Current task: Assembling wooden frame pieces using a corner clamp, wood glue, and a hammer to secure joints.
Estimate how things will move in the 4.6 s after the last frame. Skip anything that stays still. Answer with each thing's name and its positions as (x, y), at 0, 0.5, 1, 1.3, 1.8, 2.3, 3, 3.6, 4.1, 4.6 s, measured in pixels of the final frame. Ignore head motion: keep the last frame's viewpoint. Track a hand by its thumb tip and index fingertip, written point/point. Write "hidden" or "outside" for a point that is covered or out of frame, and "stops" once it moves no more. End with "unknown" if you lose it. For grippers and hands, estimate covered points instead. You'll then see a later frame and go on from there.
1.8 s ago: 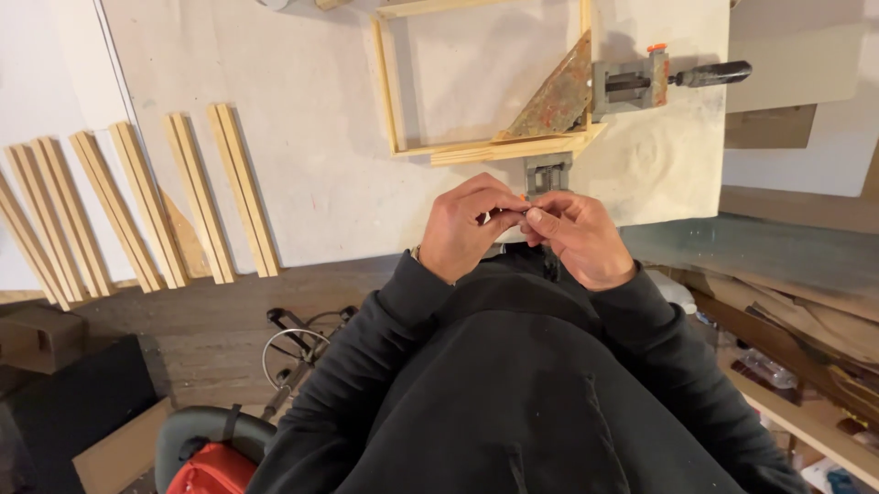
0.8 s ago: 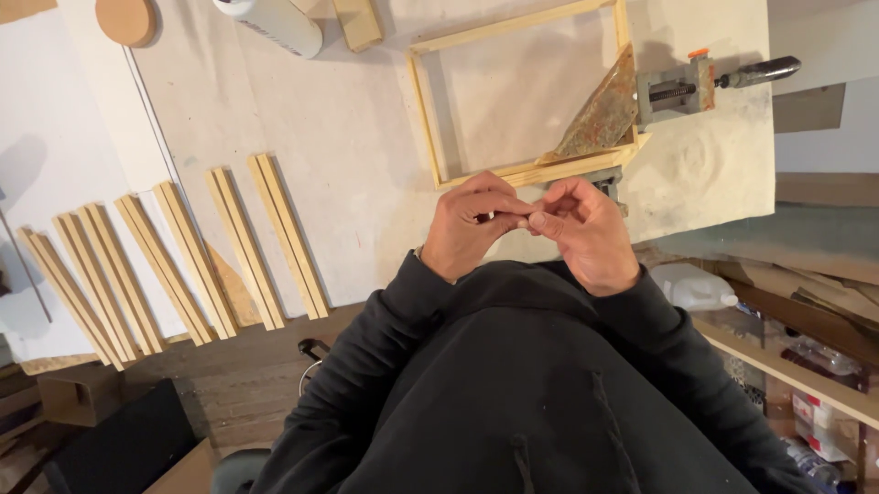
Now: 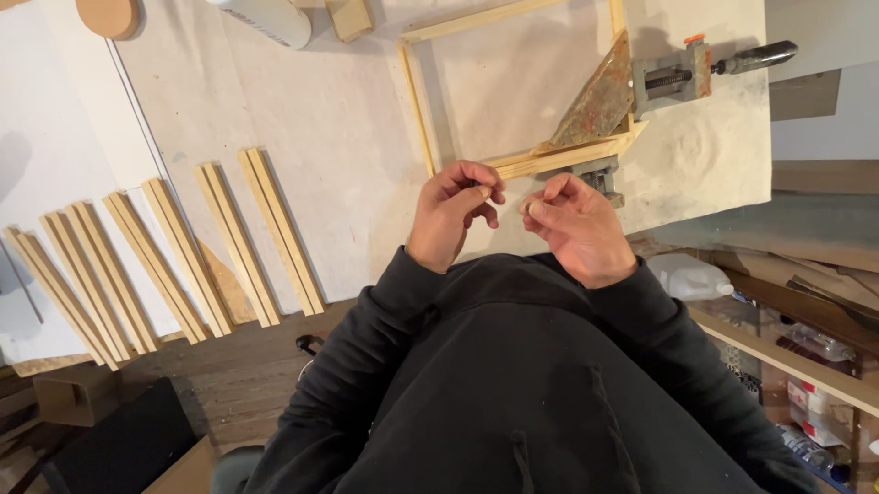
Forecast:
wooden-handled hammer: hidden hidden hidden hidden outside outside (811, 12) outside (812, 138) (820, 134)
small stack of metal V-nails: (529, 209) (530, 212) (523, 214) (512, 214) (423, 162) (334, 108) (334, 108) (334, 108) hidden hidden
left hand: (487, 192)/(490, 187) (525, 219)/(528, 203) (515, 213)/(509, 207) (414, 165)/(412, 168) (351, 206)/(350, 210) (439, 250)/(437, 255) (610, 265)/(597, 269) (616, 287)/(612, 290) (747, 266)/(736, 259) (747, 266)/(747, 258)
right hand: (541, 208)/(552, 200) (542, 211)/(555, 200) (537, 212)/(547, 203) (520, 212)/(514, 205) (451, 226)/(450, 222) (583, 8)/(587, 5) outside (801, 167)/(795, 188) (731, 244)/(730, 254) (744, 245)/(740, 248)

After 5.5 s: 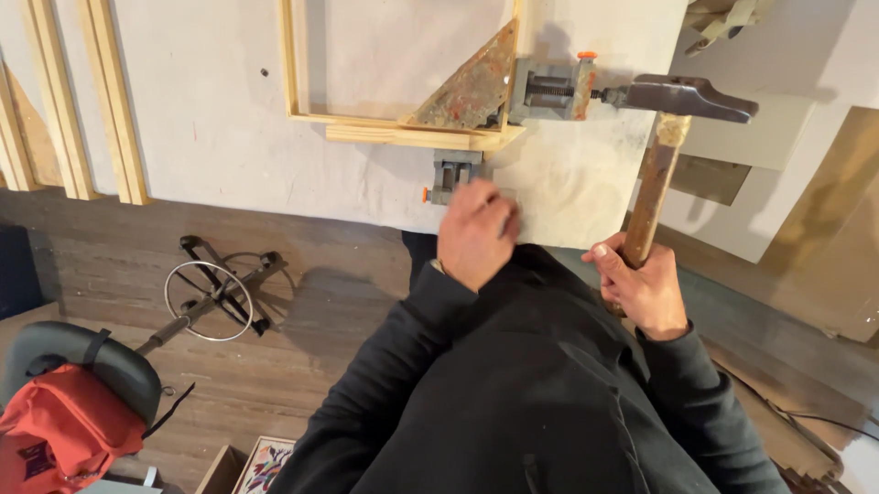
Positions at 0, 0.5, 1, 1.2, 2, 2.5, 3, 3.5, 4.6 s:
wooden-handled hammer: (665, 154) (662, 153) (640, 159) (635, 160) (568, 158) (549, 160) (548, 156) (580, 149) (571, 160)
left hand: (517, 222)/(515, 219) (502, 133)/(501, 137) (504, 127)/(503, 132) (504, 128)/(503, 135) (503, 124)/(501, 130) (501, 125)/(498, 131) (500, 125)/(495, 133) (492, 139)/(471, 101) (493, 52)/(470, 1)
right hand: (599, 246)/(593, 262) (603, 246)/(604, 266) (593, 249)/(596, 269) (589, 249)/(593, 269) (577, 239)/(582, 225) (572, 239)/(584, 216) (569, 235)/(582, 213) (589, 236)/(602, 216) (551, 261)/(572, 241)

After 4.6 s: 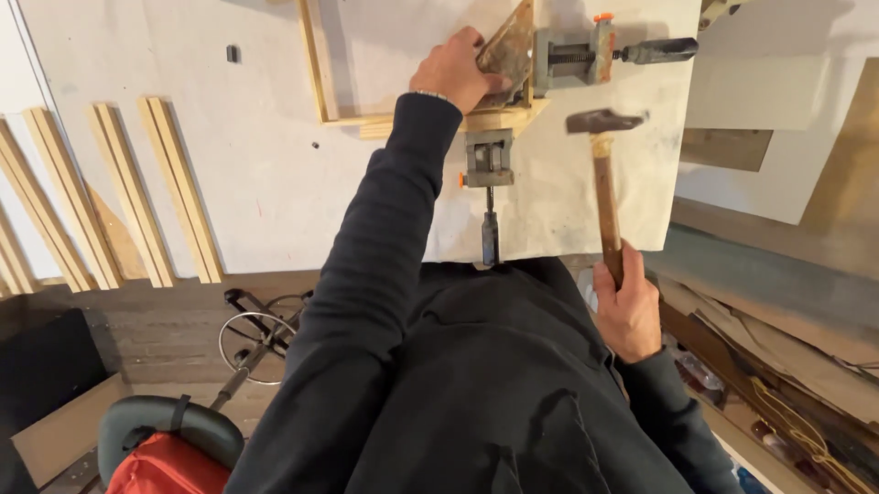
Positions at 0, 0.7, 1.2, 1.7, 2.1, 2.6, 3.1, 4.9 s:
wooden-handled hammer: (604, 178) (572, 172) (577, 161) (607, 156) (584, 158) (553, 165) (548, 160) hidden
left hand: (503, 85)/(473, 43) (508, 95)/(487, 67) (509, 94)/(490, 69) (504, 94)/(488, 63) (504, 93)/(485, 70) (503, 96)/(485, 71) (501, 90)/(484, 65) (499, 92)/(473, 79)
right hand: (598, 269)/(613, 246) (586, 257)/(599, 215) (587, 248)/(595, 209) (597, 258)/(620, 224) (588, 255)/(604, 219) (574, 248)/(585, 214) (573, 243)/(581, 207) outside/(663, 9)

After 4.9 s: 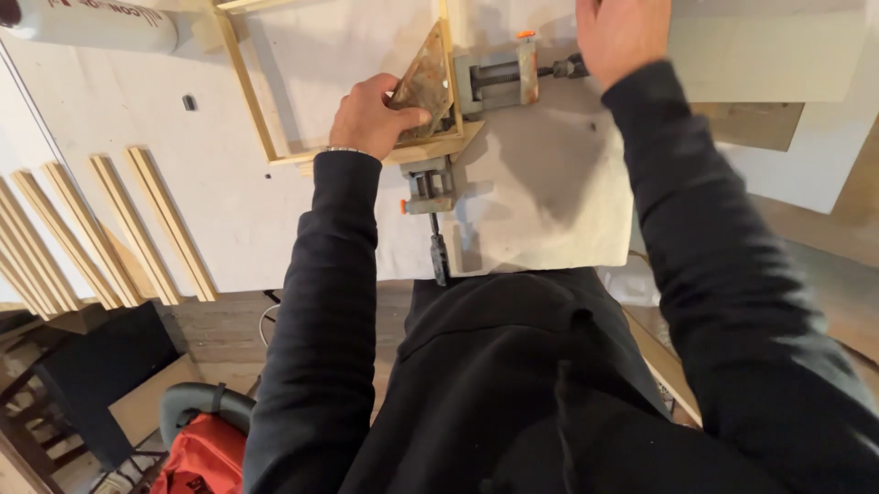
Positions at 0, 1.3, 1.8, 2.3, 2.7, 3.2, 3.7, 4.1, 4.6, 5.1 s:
left hand: (426, 116)/(403, 103) (296, 217)/(254, 210) stops
right hand: (584, 2)/(596, 12) (458, 132)/(430, 110) (471, 172)/(456, 144) (467, 159)/(450, 135) (479, 161)/(452, 146) (470, 166)/(449, 153) (483, 181)/(461, 168) (479, 185)/(458, 169) (472, 182)/(461, 134) (471, 186)/(451, 136)

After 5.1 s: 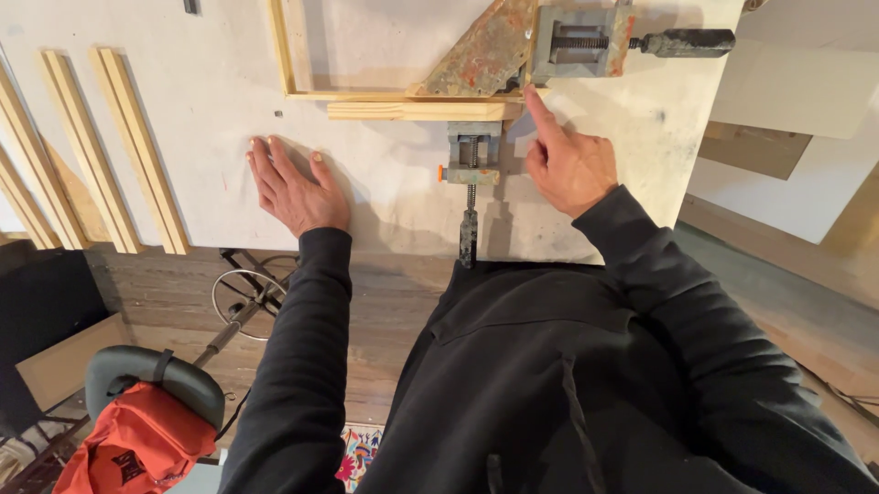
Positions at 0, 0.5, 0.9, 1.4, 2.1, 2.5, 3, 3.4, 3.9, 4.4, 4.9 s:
left hand: (317, 157)/(268, 139) (317, 156)/(268, 137) (319, 154)/(271, 134) (307, 133)/(262, 113) (301, 128)/(259, 110) (304, 132)/(260, 112) (411, 124)/(408, 69) (441, 100)/(466, 70) (446, 99)/(466, 68) (438, 91)/(455, 64) (435, 105)/(438, 66)
right hand: (538, 149)/(532, 85) (551, 127)/(538, 77) (543, 215)/(520, 192) (546, 195)/(529, 170) (533, 125)/(520, 72) (532, 125)/(526, 74) (523, 127)/(542, 78) (518, 124)/(560, 86) (576, 123)/(602, 84) (553, 118)/(564, 73) (678, 85)/(668, 98)

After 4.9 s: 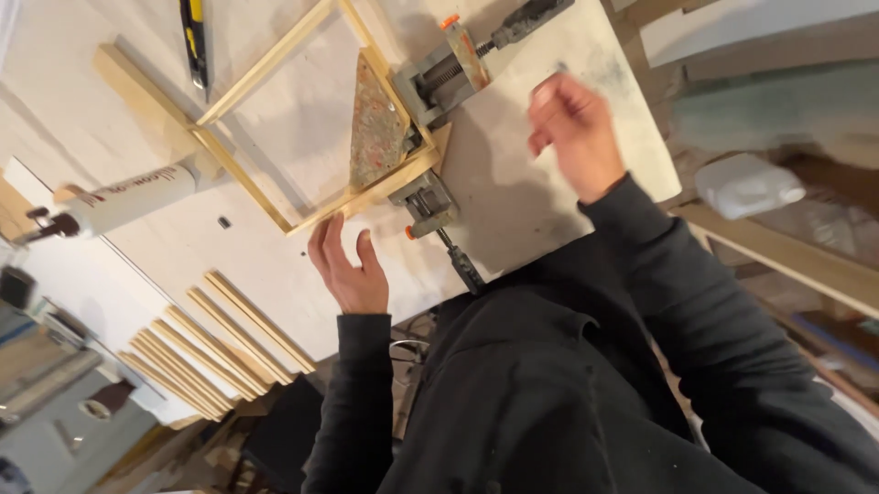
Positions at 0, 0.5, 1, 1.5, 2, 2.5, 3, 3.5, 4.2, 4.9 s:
rectangular wooden frame: (316, 110) (316, 110) (382, 165) (407, 161) (383, 181) (363, 179) (363, 179) (351, 195) (314, 222) (314, 222)
gray metal corner clamp: (430, 137) (434, 139) (484, 230) (495, 232) (479, 229) (468, 226) (459, 220) (441, 245) (424, 259) (434, 249)
paint-stained triangular block: (375, 130) (375, 130) (431, 228) (451, 228) (432, 232) (416, 221) (416, 221) (416, 221) (403, 234) (381, 222)
wooden molding strip: (374, 192) (374, 192) (371, 260) (368, 264) (322, 314) (263, 356) stops
left hand: (364, 233)/(345, 213) (469, 273)/(453, 262) (448, 335)/(434, 323) (434, 317)/(422, 326) (448, 333)/(443, 338) (404, 325)/(415, 331) (398, 311)/(418, 333) (436, 275)/(379, 265) (431, 273)/(383, 265) (429, 279)/(378, 271)
right hand: (535, 99)/(537, 112) (513, 71)/(506, 41) (590, 226)/(595, 197) (591, 261)/(614, 257) (592, 245)/(615, 241) (595, 236)/(608, 230) (578, 244)/(595, 218) (466, 253)/(464, 201) (418, 261)/(367, 218) (396, 260)/(350, 213)

